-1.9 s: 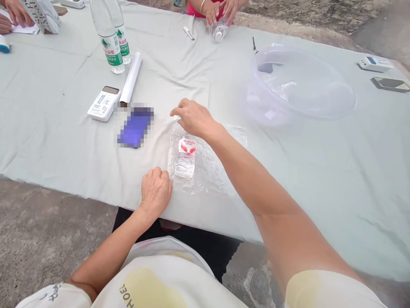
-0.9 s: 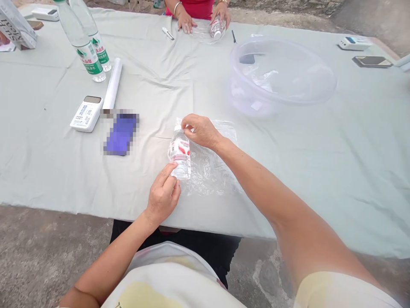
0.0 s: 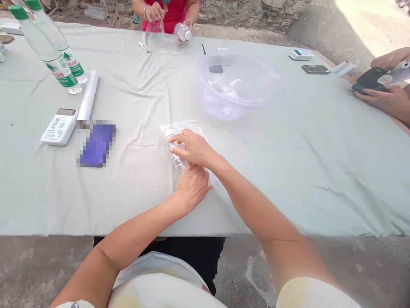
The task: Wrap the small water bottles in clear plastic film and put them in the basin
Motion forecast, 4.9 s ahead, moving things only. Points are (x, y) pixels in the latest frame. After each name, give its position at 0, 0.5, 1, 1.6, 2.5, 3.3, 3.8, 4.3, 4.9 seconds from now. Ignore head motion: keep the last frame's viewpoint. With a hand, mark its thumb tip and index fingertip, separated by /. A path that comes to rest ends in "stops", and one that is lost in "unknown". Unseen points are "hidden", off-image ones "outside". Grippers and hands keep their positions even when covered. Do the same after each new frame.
small water bottle with red label: (179, 151) (194, 149) (200, 144) (190, 155) (181, 156) (160, 82) stops
clear plastic film sheet: (188, 150) (196, 153) (200, 144) (191, 154) (182, 157) (160, 82) (161, 79) stops
clear plastic film sheet: hidden hidden hidden hidden hidden hidden hidden (233, 82) (159, 156)
left hand: (209, 183)/(207, 174) (191, 188)/(195, 183) (186, 162)/(194, 155) (189, 164)/(187, 154) (145, 153)/(163, 156) (174, 155)/(174, 150) (175, 156)/(176, 150) (174, 156)/(177, 152) (166, 154)/(168, 147)
right hand: (174, 147)/(171, 142) (199, 145)/(197, 139) (198, 161)/(202, 142) (190, 165)/(195, 151) (193, 143)/(203, 140) (149, 60)/(160, 59) (204, 42)/(205, 60) (243, 60)/(245, 60) (190, 155)/(184, 164)

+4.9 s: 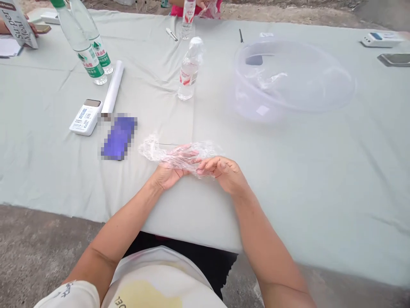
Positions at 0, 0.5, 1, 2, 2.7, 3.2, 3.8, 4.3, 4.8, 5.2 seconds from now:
small water bottle with red label: (188, 15) (188, 15) (188, 15) (188, 15) (188, 15) (188, 15) (166, 49) (181, 101) (169, 168) (163, 164)
clear plastic film sheet: (179, 156) (180, 166) (186, 165) (185, 169) (196, 171) stops
left hand: (187, 154)/(189, 146) (196, 173)/(199, 164) (187, 163)/(169, 136) (180, 179)/(188, 177) (160, 178)/(165, 158) (182, 125)/(180, 115) (169, 59)/(155, 51) (175, 97)/(170, 105) (168, 160)/(169, 164) (151, 195)/(145, 189)
right hand: (216, 160)/(205, 168) (210, 167)/(208, 148) (207, 166)/(203, 157) (193, 174)/(193, 155) (230, 162)/(226, 155) (243, 152)/(235, 155) (248, 150)/(239, 148) (243, 153)/(236, 145) (168, 174)/(180, 144) (161, 170)/(173, 149)

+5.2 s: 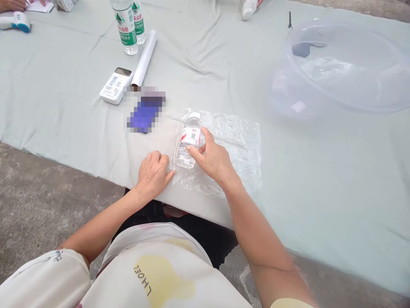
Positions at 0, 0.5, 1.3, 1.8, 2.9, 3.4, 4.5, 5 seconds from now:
small water bottle with red label: (190, 141) (190, 144) (207, 145) (224, 145) (265, 153) (248, 137) (254, 141) (219, 137)
clear plastic film sheet: (218, 154) (214, 160) (221, 158) (234, 149) (263, 160) (247, 139) (251, 141) (218, 137)
left hand: (170, 171)/(166, 165) (167, 172)/(165, 175) (203, 177)/(206, 182) (242, 196)/(242, 184) (256, 161)/(250, 158) (253, 137)/(247, 135) (208, 118)/(226, 128) unknown
right hand: (188, 147)/(200, 129) (184, 117)/(177, 117) (212, 123)/(205, 128) (246, 140)/(240, 134) (284, 160)/(275, 146) (257, 145)/(265, 130) (285, 122)/(282, 108) (220, 129)/(225, 129)

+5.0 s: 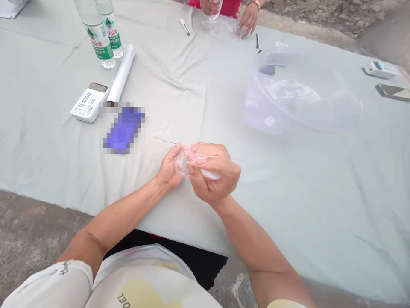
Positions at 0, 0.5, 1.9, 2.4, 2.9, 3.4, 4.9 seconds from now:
small water bottle with red label: (195, 165) (231, 77) (212, 68) stops
clear plastic film sheet: (194, 165) (228, 79) (212, 68) stops
clear plastic film sheet: hidden (290, 89) hidden (250, 120) (229, 163) (227, 166) (198, 170)
right hand: (193, 162)/(196, 166) (239, 45)/(230, 41) unknown

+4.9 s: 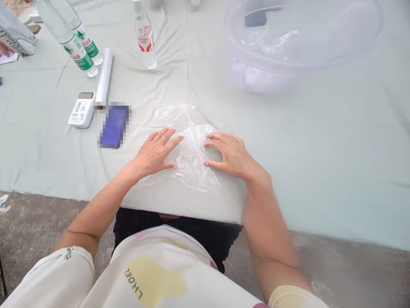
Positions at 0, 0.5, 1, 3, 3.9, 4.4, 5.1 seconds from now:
small water bottle with red label: (145, 37) (145, 37) (145, 37) (178, 139) (171, 149) (171, 149) (188, 147)
clear plastic film sheet: (186, 150) (188, 152) (192, 153) (197, 155) (189, 163) (185, 162) (201, 156)
left hand: (175, 164)/(179, 142) (172, 173)/(172, 139) (177, 170)/(175, 135) (180, 139)/(178, 143) (154, 178)/(149, 180) (152, 178)/(152, 180) (185, 183)/(191, 186)
right hand: (205, 160)/(203, 149) (248, 139)/(242, 134) (207, 171)/(202, 149) (180, 151)/(191, 121) (161, 125)/(161, 124) (158, 131)/(159, 133) (195, 124)/(186, 133)

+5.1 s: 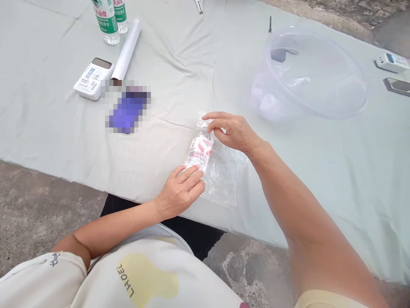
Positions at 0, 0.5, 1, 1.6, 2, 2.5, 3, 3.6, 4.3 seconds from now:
small water bottle with red label: (201, 150) (209, 153) (220, 157) (247, 160) (248, 163) (262, 152) (210, 126) (233, 42) (234, 27)
clear plastic film sheet: (217, 163) (224, 161) (233, 164) (250, 157) (250, 163) (264, 152) (209, 126) (234, 41) (234, 27)
left hand: (197, 185)/(201, 188) (214, 197)/(220, 195) (220, 192)/(228, 187) (243, 197)/(258, 191) (234, 188)/(263, 189) (237, 172)/(240, 147) (191, 116)/(208, 120) (206, 124)/(214, 128) (213, 129)/(218, 131)
right hand: (217, 130)/(205, 136) (233, 145)/(224, 142) (225, 155)/(229, 144) (277, 152)/(272, 144) (266, 133)/(254, 148) (333, 113)/(321, 127) (232, 87)/(235, 102) outside/(257, 5) outside

